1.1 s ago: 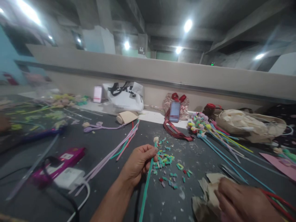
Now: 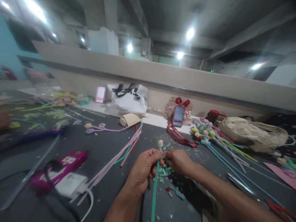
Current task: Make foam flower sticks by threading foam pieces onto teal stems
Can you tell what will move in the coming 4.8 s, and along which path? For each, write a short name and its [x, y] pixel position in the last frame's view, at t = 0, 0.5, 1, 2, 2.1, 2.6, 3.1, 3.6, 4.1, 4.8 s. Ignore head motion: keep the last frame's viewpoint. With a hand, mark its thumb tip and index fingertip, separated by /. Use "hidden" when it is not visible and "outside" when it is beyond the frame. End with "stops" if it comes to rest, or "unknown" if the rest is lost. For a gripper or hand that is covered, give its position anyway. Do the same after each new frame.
teal stem with cream foam flower: [156, 180] [158, 183] [157, 187] [158, 187] [159, 187] [159, 185] [163, 184] [168, 183] stops
left hand: [164, 151]/[161, 162] [167, 154]/[163, 163] [165, 153]/[163, 163] [166, 153]/[163, 161] [167, 153]/[164, 162] [168, 154]/[165, 163] [168, 156]/[166, 165] [171, 158]/[170, 168] [172, 159]/[170, 169] [174, 161]/[172, 173]
right hand: [169, 160]/[168, 163] [180, 166]/[176, 165] [175, 175]/[167, 169] [180, 173]/[178, 176] [181, 178]/[179, 180] [178, 175]/[177, 179] [174, 163]/[172, 166] [172, 161]/[173, 156] [172, 163]/[172, 157] [176, 158]/[175, 163]

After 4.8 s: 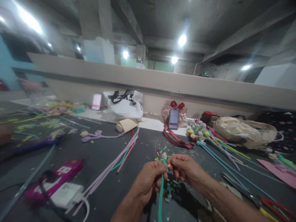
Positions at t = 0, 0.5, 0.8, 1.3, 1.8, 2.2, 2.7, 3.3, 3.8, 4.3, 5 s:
teal stem with cream foam flower: [162, 185] [163, 185] [162, 186] [158, 202] [157, 203] [158, 202] [158, 201] [158, 196] [155, 192] [156, 191] [159, 180]
left hand: [168, 163]/[167, 176] [168, 165]/[166, 177] [170, 168]/[167, 180] [171, 181]/[170, 189] [170, 186]/[170, 193] [171, 186]/[170, 194] [170, 186]/[171, 192] [171, 181]/[170, 190] [173, 178]/[172, 189] [172, 178]/[172, 187] [164, 162]/[166, 167]
right hand: [170, 161]/[169, 166] [169, 166]/[170, 169] [172, 170]/[172, 174] [182, 169]/[182, 174] [179, 174]/[179, 180] [179, 174]/[179, 180] [179, 175]/[180, 180] [188, 170]/[180, 168] [184, 188]/[173, 164] [179, 184]/[173, 174] [174, 179]/[171, 178]

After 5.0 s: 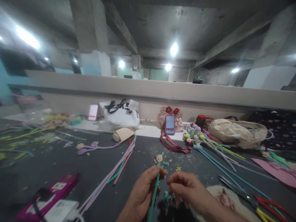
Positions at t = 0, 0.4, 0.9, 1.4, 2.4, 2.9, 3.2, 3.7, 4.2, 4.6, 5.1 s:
teal stem with cream foam flower: [156, 188] [150, 184] [148, 192] [155, 205] [145, 196] [148, 199] [152, 198] [150, 192] [151, 191] [153, 192] [157, 205]
small pale foam piece: hidden hidden hidden hidden hidden [173, 173] [164, 165] [157, 164] [160, 167] [164, 169] [171, 175]
left hand: [160, 168]/[162, 173] [153, 163]/[156, 167] [154, 164]/[155, 169] [163, 178]/[165, 189] [152, 162]/[153, 166] [159, 167]/[157, 171] [159, 167]/[159, 170] [158, 165]/[157, 170] [161, 166]/[158, 175] [163, 167]/[163, 176] [172, 174]/[171, 183]
right hand: [170, 185]/[168, 184] [165, 166]/[162, 161] [171, 171]/[168, 173] [171, 179]/[164, 172] [178, 186]/[175, 187] [174, 177]/[174, 176] [164, 161]/[167, 165] [157, 163]/[161, 169] [162, 165]/[164, 172] [165, 164]/[165, 172] outside

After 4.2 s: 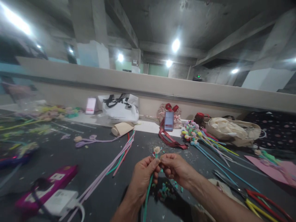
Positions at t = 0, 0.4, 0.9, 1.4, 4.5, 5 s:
teal stem with cream foam flower: [150, 183] [152, 184] [156, 195] [199, 205] [184, 189] [191, 193]
pink hot glue gun: [222, 192] [222, 192] [222, 192] [231, 215] hidden [230, 209]
small pale foam piece: [160, 160] [163, 162] [170, 168] hidden [193, 174] [202, 180]
left hand: [160, 159]/[157, 168] [162, 160]/[161, 169] [170, 167]/[169, 176] [209, 187]/[208, 192] [192, 172]/[191, 181] [200, 175]/[198, 191]
right hand: [161, 159]/[163, 165] [164, 158]/[164, 166] [239, 211]/[244, 221] outside/[234, 221] unknown

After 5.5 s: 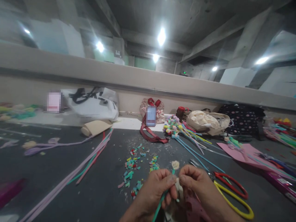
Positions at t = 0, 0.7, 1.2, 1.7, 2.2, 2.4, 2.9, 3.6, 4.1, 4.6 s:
teal stem with cream foam flower: [164, 195] [165, 197] [168, 203] [169, 204] [168, 204] [169, 203] [166, 196] [167, 195] [177, 191] [183, 192]
left hand: [177, 175]/[174, 188] [178, 182]/[178, 196] [180, 192]/[183, 202] [179, 194]/[182, 204] [179, 194]/[182, 204] [179, 194]/[181, 203] [177, 178]/[178, 192] [177, 178]/[177, 194] [183, 182]/[179, 193] [185, 187]/[181, 199]
right hand: [180, 179]/[183, 184] [189, 178]/[190, 186] [188, 178]/[190, 185] [186, 181]/[190, 188] [186, 181]/[190, 189] [187, 181]/[188, 188] [193, 174]/[186, 165] [185, 184]/[177, 171] [194, 183]/[185, 164] [196, 185]/[185, 177]

